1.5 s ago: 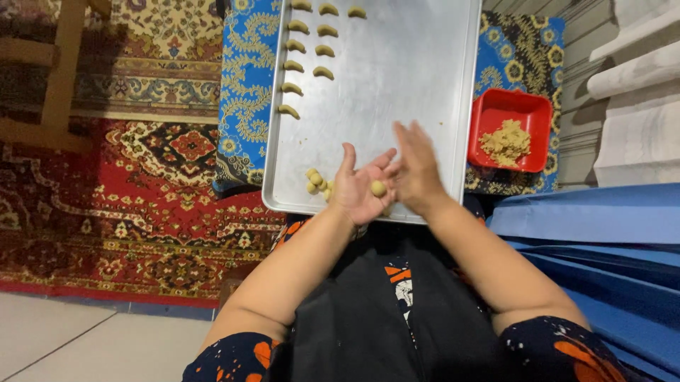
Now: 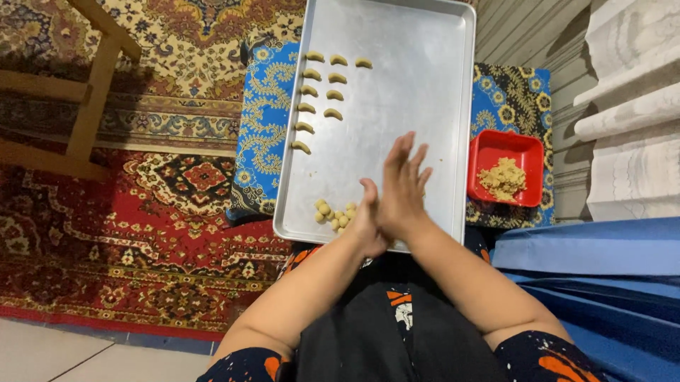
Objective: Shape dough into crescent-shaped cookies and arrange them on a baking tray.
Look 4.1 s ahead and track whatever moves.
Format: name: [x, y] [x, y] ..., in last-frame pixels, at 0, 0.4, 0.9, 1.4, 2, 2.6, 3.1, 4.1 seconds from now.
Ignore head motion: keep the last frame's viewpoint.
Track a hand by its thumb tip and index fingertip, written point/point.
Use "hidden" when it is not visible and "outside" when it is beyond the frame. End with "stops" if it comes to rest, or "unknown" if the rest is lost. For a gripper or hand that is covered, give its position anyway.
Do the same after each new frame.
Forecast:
left hand: [359, 158]/[424, 177] [354, 167]/[415, 182] [348, 164]/[400, 175] [329, 166]/[392, 158] [352, 164]/[415, 177] [333, 173]/[390, 154] [334, 181]/[383, 172] [340, 173]/[366, 168]
right hand: [362, 183]/[401, 138] [357, 189]/[396, 140] [341, 249]/[363, 173] [344, 220]/[375, 162] [356, 194]/[392, 142] [353, 233]/[383, 162] [362, 203]/[395, 145] [371, 216]/[371, 202]

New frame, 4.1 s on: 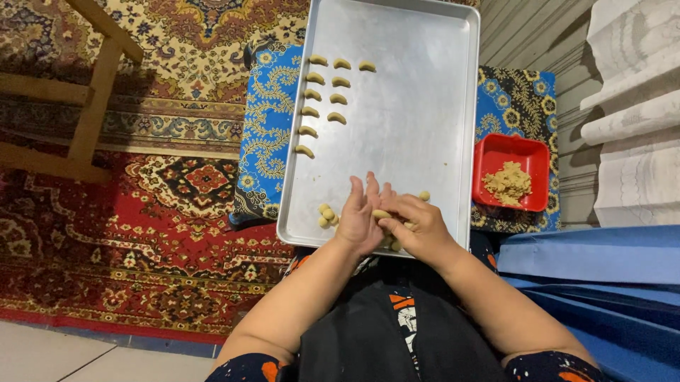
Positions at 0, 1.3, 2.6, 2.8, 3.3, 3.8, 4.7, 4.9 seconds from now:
dough piece: [380, 214] [376, 106] [366, 84] stops
left hand: [345, 177]/[370, 172] [351, 156]/[347, 158] [349, 151]/[346, 155] [353, 156]/[348, 159] [378, 177]/[372, 178] [373, 185]/[370, 189] [340, 191]/[388, 179] [358, 186]/[396, 186]
right hand: [377, 222]/[377, 207] [373, 109]/[379, 100] [365, 91]/[380, 71] [366, 118]/[382, 98] [402, 197]/[404, 191] [400, 226]/[399, 214] [365, 257]/[368, 192] [363, 226]/[366, 182]

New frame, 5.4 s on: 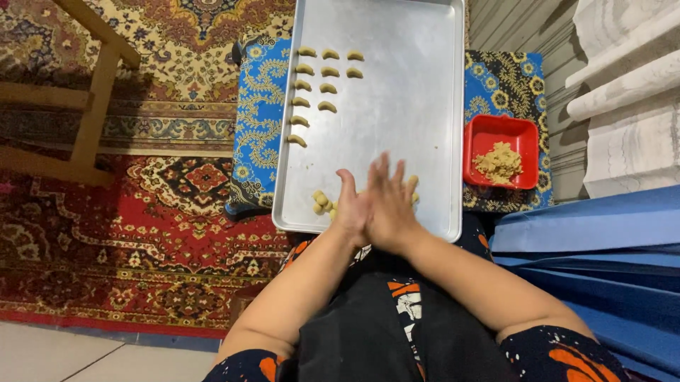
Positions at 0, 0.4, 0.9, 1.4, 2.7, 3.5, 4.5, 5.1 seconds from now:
dough piece: hidden hidden hidden hidden hidden hidden [362, 202] [349, 180]
left hand: [332, 167]/[394, 159] [337, 155]/[399, 155] [345, 169]/[385, 177] [345, 161]/[408, 176] [335, 169]/[380, 157] [336, 162]/[385, 159] [345, 168]/[359, 168] [334, 172]/[336, 170]
right hand: [363, 211]/[372, 163] [356, 198]/[383, 152] [368, 182]/[395, 142] [347, 196]/[382, 141] [345, 246]/[363, 167] [341, 223]/[363, 160] [361, 204]/[357, 193] [354, 183]/[351, 176]

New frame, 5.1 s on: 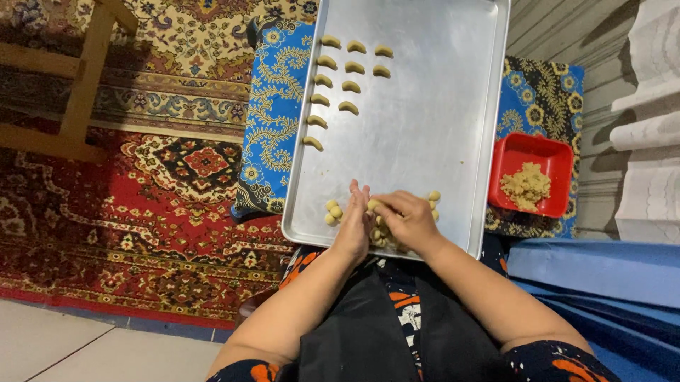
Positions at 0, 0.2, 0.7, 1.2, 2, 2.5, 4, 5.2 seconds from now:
dough piece: [372, 204] [389, 156] [378, 102] [375, 90] stops
left hand: [354, 190]/[352, 183] [355, 188]/[354, 181] [349, 183]/[352, 181] [348, 183]/[352, 181] [349, 180]/[351, 177] [354, 188]/[357, 185] [310, 175]/[355, 172] [314, 181]/[360, 176]
right hand: [375, 204]/[373, 197] [389, 160]/[392, 151] [380, 107]/[384, 97] [374, 97]/[378, 84] [381, 181]/[382, 166] [385, 216]/[389, 203] [331, 236]/[346, 180] [339, 196]/[365, 151]

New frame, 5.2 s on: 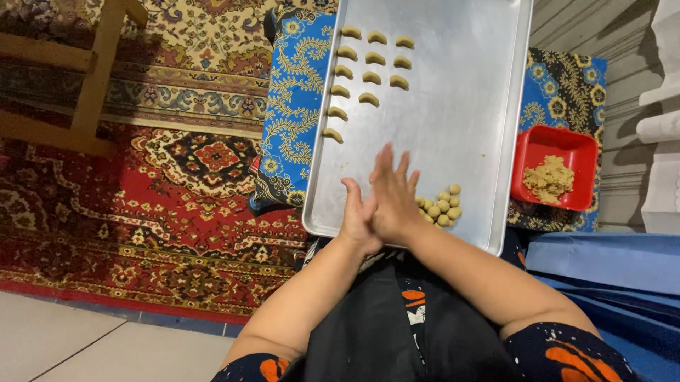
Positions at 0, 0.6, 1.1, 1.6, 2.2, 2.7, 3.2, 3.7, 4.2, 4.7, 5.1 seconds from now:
dough piece: hidden hidden [381, 211] [379, 206] [377, 206] [367, 131] [361, 116] stops
left hand: [340, 172]/[386, 167] [344, 174]/[390, 165] [339, 180]/[387, 175] [353, 173]/[366, 168] [357, 177]/[364, 176] [361, 178]/[359, 179] [362, 178]/[364, 179] [360, 179]/[364, 178] [361, 180]/[363, 178] [365, 181]/[367, 178] [370, 180]/[376, 181]
right hand: [367, 188]/[392, 142] [359, 201]/[384, 151] [379, 203]/[389, 151] [377, 212]/[376, 198] [377, 206]/[376, 198] [370, 137]/[374, 128] [362, 124]/[368, 114] [371, 140]/[378, 120] [402, 196]/[401, 190] [408, 213]/[412, 209] [397, 202]/[400, 191]

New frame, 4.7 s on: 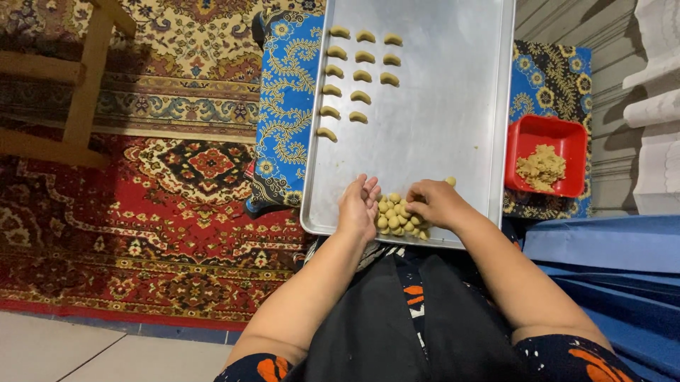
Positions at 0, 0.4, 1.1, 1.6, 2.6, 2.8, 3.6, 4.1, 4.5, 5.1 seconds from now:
left hand: [361, 178]/[363, 176] [366, 177]/[372, 177] [340, 169]/[391, 162] [336, 170]/[394, 161] [338, 163]/[384, 165] [348, 167]/[408, 172] [344, 171]/[404, 174] [337, 173]/[387, 170] [337, 171]/[378, 160] [339, 180]/[376, 161]
right hand: [406, 208]/[409, 203] [394, 197]/[396, 186] [368, 185]/[382, 145] [349, 207]/[365, 157] [351, 219]/[366, 167] [360, 194]/[385, 140] [361, 192]/[385, 148] [363, 200]/[383, 154] [359, 196]/[381, 150] [368, 188]/[391, 143]

